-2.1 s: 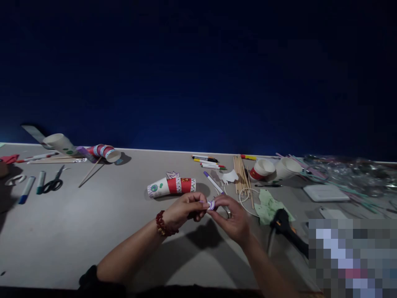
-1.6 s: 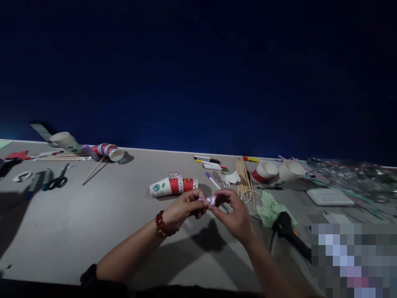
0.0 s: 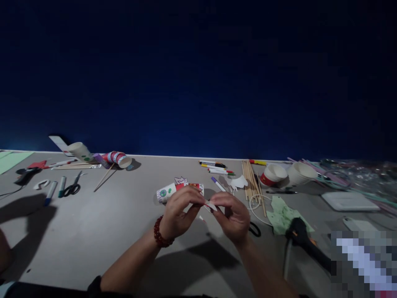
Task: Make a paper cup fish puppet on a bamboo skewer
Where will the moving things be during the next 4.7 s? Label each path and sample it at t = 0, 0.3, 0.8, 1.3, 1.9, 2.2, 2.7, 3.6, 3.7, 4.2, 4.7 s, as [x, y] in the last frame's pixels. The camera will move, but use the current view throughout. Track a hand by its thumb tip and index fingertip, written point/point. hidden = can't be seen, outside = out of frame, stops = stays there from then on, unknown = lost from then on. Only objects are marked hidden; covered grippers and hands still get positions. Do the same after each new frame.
small purple and white paper fin: [210, 204] [208, 201] [206, 197] [206, 197] [206, 197] [205, 198] [210, 199] [206, 193] [206, 194] [206, 198] [205, 198]
left hand: [201, 202]/[206, 205] [202, 200]/[207, 199] [203, 195]/[202, 198] [202, 196]/[201, 198] [201, 196]/[204, 197] [203, 196]/[203, 197] [204, 199]/[207, 201] [203, 192]/[199, 192] [204, 193]/[198, 193] [205, 197]/[202, 198] [206, 198]/[202, 200]
right hand: [214, 206]/[211, 205] [213, 202]/[212, 203] [210, 199]/[209, 199] [209, 197]/[208, 198] [210, 198]/[208, 199] [209, 198]/[207, 200] [213, 200]/[211, 201] [209, 197]/[210, 199] [209, 197]/[209, 199] [211, 196]/[209, 197] [209, 197]/[208, 202]

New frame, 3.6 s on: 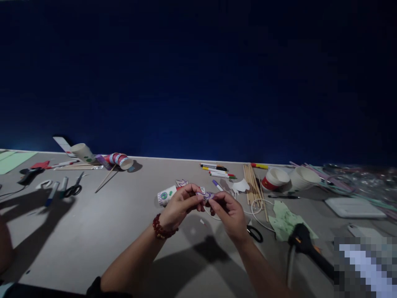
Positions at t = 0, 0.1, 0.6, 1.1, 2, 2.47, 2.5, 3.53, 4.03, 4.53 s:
small purple and white paper fin: [207, 196] [207, 197] [208, 201] [207, 201] [209, 200] [195, 188] [196, 188] [251, 224] [284, 245] [207, 188]
black hot glue gun: [303, 239] [303, 239] [303, 239] [303, 239] [303, 239] [301, 239] [302, 237] [303, 243] [281, 233] [244, 216]
left hand: [205, 195]/[200, 195] [205, 196]/[200, 196] [206, 200]/[203, 201] [207, 201]/[203, 203] [207, 196]/[201, 199] [196, 186]/[191, 186] [196, 186]/[191, 185] [286, 267]/[280, 261] [280, 241]/[272, 237] [204, 189]/[200, 191]
right hand: [210, 200]/[212, 202] [210, 200]/[211, 202] [212, 199]/[210, 200] [211, 200]/[210, 205] [218, 200]/[214, 201] [297, 228]/[294, 226] [303, 235]/[301, 231] [314, 255]/[309, 242] unknown

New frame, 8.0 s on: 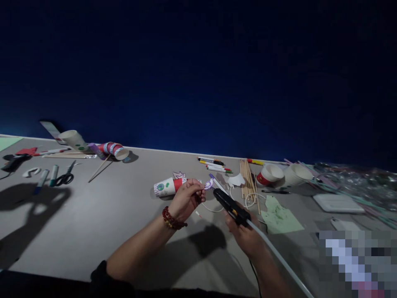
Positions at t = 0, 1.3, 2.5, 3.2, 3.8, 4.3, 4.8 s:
small purple and white paper fin: [208, 185] [213, 187] [222, 203] [202, 206] [200, 177] [197, 179] [197, 180]
black hot glue gun: [233, 208] [269, 214] hidden [294, 233] stops
left hand: [207, 186]/[199, 188] [209, 189]/[204, 189] [220, 201]/[211, 200] [196, 206]/[193, 202] [197, 206]/[199, 187] [196, 207]/[199, 191] [196, 207]/[199, 191]
right hand: [224, 211]/[225, 211] [261, 215]/[261, 209] [276, 220]/[273, 214] [206, 207]/[210, 210] [202, 176]/[206, 179] [200, 178]/[202, 180] [199, 179]/[202, 181]

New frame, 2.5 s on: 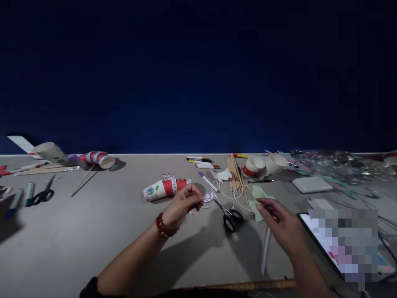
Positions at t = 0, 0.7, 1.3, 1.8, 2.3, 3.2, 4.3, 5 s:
small purple and white paper fin: [208, 198] [191, 204] [189, 176] [186, 179] stops
left hand: [206, 197]/[199, 197] [186, 205]/[183, 201] [188, 205]/[189, 187] [187, 206]/[189, 190] stops
right hand: [259, 207]/[258, 202] [195, 204]/[199, 207] [191, 175]/[195, 178] [189, 178]/[192, 179] [189, 178]/[192, 180] [188, 179]/[191, 181] stops

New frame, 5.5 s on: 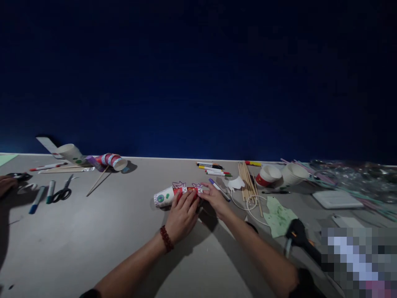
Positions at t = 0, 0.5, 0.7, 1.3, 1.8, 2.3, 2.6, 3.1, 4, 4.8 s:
small purple and white paper fin: [197, 186] [199, 186] [203, 184] [205, 186] stops
red and white paper cup fish: [179, 195] [185, 195] [190, 198] [194, 206] [199, 199] stops
left hand: [198, 213]/[201, 198] [189, 187]/[191, 180] [195, 184]/[197, 177] [201, 186]/[201, 187] [203, 188]/[204, 191] [205, 188]/[203, 192] [202, 189]/[202, 192] [203, 190]/[202, 193] [204, 188]/[203, 192] [206, 188]/[204, 192]
right hand: [198, 193]/[199, 185] [203, 196]/[206, 176] [209, 195]/[211, 175] [211, 201]/[210, 180] [212, 197]/[211, 177] [212, 198]/[209, 179] [211, 199]/[207, 181] [213, 198]/[208, 181] [213, 196]/[209, 179] [214, 198]/[212, 178]

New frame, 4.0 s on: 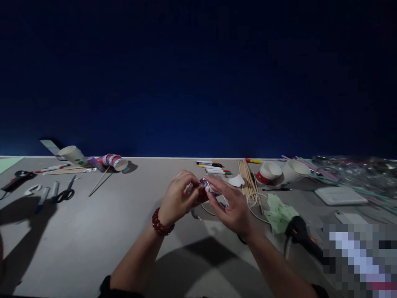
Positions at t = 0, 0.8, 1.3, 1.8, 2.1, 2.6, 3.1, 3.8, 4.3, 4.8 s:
small purple and white paper fin: [203, 183] [204, 184] [211, 176] [221, 180] [221, 180] stops
left hand: [201, 186]/[200, 189] [202, 186]/[201, 189] [194, 185]/[195, 176] [168, 195]/[173, 174] [173, 208]/[169, 178] [177, 201]/[173, 187] [177, 202]/[171, 184] [168, 191]/[179, 189] [173, 194]/[179, 195] [177, 200]/[186, 199]
right hand: [210, 194]/[205, 177] [211, 195]/[207, 175] [217, 187]/[221, 169] [227, 187]/[229, 173] [229, 188]/[231, 177] [222, 194]/[227, 177] [222, 195]/[232, 176] [223, 196]/[230, 180] stops

